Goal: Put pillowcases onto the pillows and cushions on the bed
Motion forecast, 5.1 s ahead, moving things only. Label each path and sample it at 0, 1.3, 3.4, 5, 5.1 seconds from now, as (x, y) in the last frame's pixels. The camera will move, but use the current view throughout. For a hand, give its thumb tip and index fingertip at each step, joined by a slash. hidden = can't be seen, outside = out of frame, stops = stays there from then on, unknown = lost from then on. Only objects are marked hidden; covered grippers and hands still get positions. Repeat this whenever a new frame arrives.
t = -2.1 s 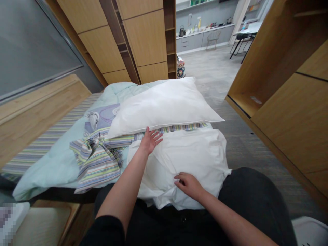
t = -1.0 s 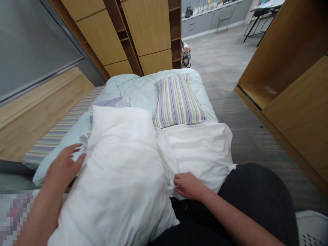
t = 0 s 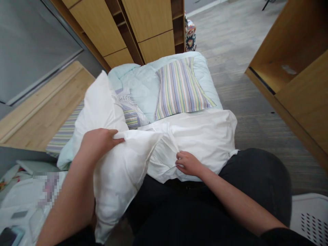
white pillow: (115, 154) (123, 136) (143, 147) (136, 149) (134, 151)
white pillowcase: (195, 140) (200, 142) (209, 146) (196, 152) (196, 149)
left hand: (124, 140)/(114, 139) (148, 138)/(148, 133) (176, 167)/(174, 179) (172, 145)/(176, 148) (175, 143)/(177, 144)
right hand: (177, 166)/(178, 167) (179, 179)/(177, 177) (183, 182)/(178, 179) (165, 154)/(161, 146) (179, 161)/(172, 146)

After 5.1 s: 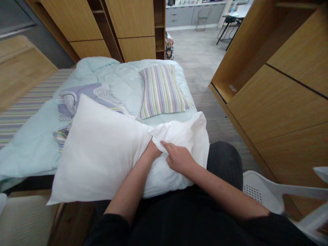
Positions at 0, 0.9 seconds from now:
white pillow: (115, 154) (127, 149)
left hand: (163, 140)/(165, 142) (169, 158)/(171, 160)
right hand: (169, 156)/(162, 142) (172, 162)/(168, 161)

